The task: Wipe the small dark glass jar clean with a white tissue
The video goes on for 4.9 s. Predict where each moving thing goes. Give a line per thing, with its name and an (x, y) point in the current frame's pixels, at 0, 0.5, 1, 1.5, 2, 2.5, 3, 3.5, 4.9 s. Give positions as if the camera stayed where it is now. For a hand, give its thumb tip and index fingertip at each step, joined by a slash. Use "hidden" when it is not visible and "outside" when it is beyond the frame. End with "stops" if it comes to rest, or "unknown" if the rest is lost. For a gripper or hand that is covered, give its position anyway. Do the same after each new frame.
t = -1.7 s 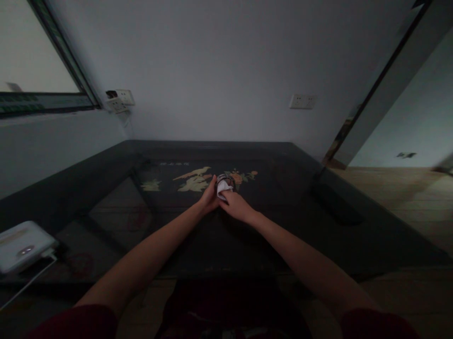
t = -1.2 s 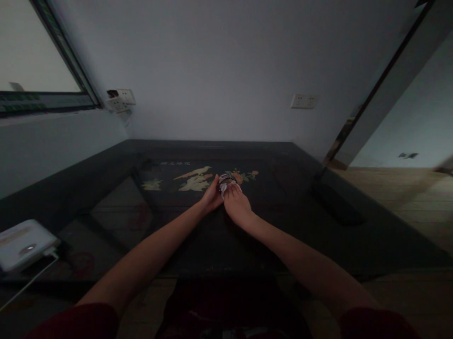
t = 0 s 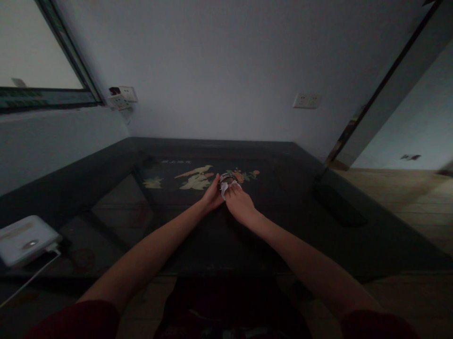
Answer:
white tissue: (226, 187) (227, 185) (226, 186) (233, 179) (235, 177) (230, 179) (228, 183) stops
right hand: (228, 198)/(223, 190) (219, 196)/(216, 189) (227, 199)/(222, 195) (236, 191)/(230, 188) (230, 187)/(230, 186) (226, 195)/(224, 194) (229, 193)/(223, 191) (220, 198)/(219, 194) (227, 200)/(222, 196)

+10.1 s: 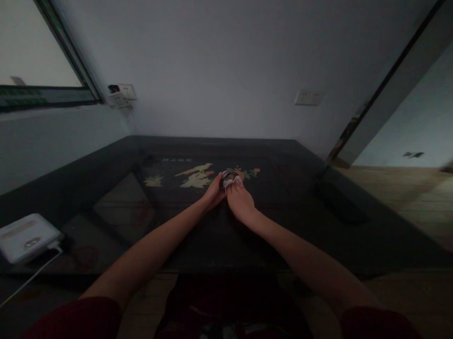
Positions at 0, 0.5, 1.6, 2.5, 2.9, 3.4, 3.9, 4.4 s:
right hand: (230, 193)/(225, 187) (221, 196)/(218, 188) (225, 200)/(220, 191) (231, 194)/(225, 187) (222, 201)/(221, 191) (225, 201)/(221, 193) (227, 198)/(223, 192) (223, 196)/(222, 189)

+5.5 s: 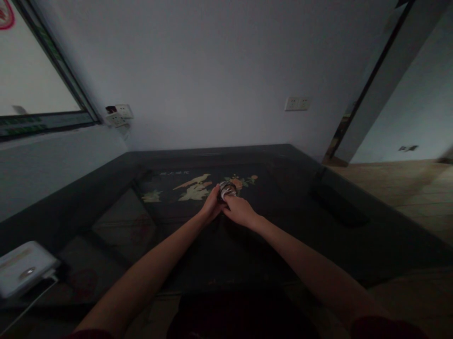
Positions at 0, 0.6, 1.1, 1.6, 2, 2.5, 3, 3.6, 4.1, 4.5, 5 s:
right hand: (223, 206)/(222, 205) (224, 208)/(221, 206) (225, 208)/(221, 205) (221, 207)/(220, 204) (230, 203)/(224, 204) (232, 196)/(228, 196) (223, 197)/(224, 198) (228, 205)/(226, 202) (226, 206)/(223, 203) (233, 201)/(226, 201) (230, 204)/(227, 202)

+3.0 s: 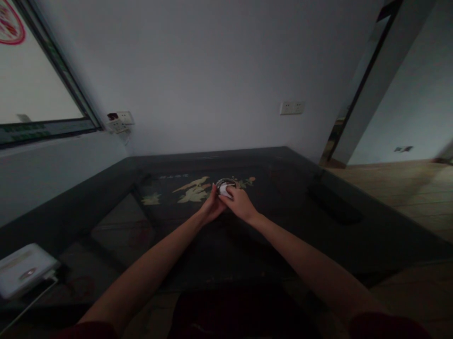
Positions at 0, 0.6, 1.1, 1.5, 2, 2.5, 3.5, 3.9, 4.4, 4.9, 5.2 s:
white tissue: (224, 189) (222, 197) (223, 196) (226, 191) (224, 194) (224, 193) (225, 192) (222, 196) (225, 198) (224, 195) (224, 201)
right hand: (220, 197)/(222, 198) (226, 204)/(224, 202) (224, 206)/(221, 203) (230, 201)/(224, 201) (228, 203)/(225, 202) (228, 202)/(224, 198) (223, 206)/(220, 198) (225, 206)/(220, 201) (227, 206)/(222, 200) (219, 209)/(218, 204) (226, 208)/(222, 205)

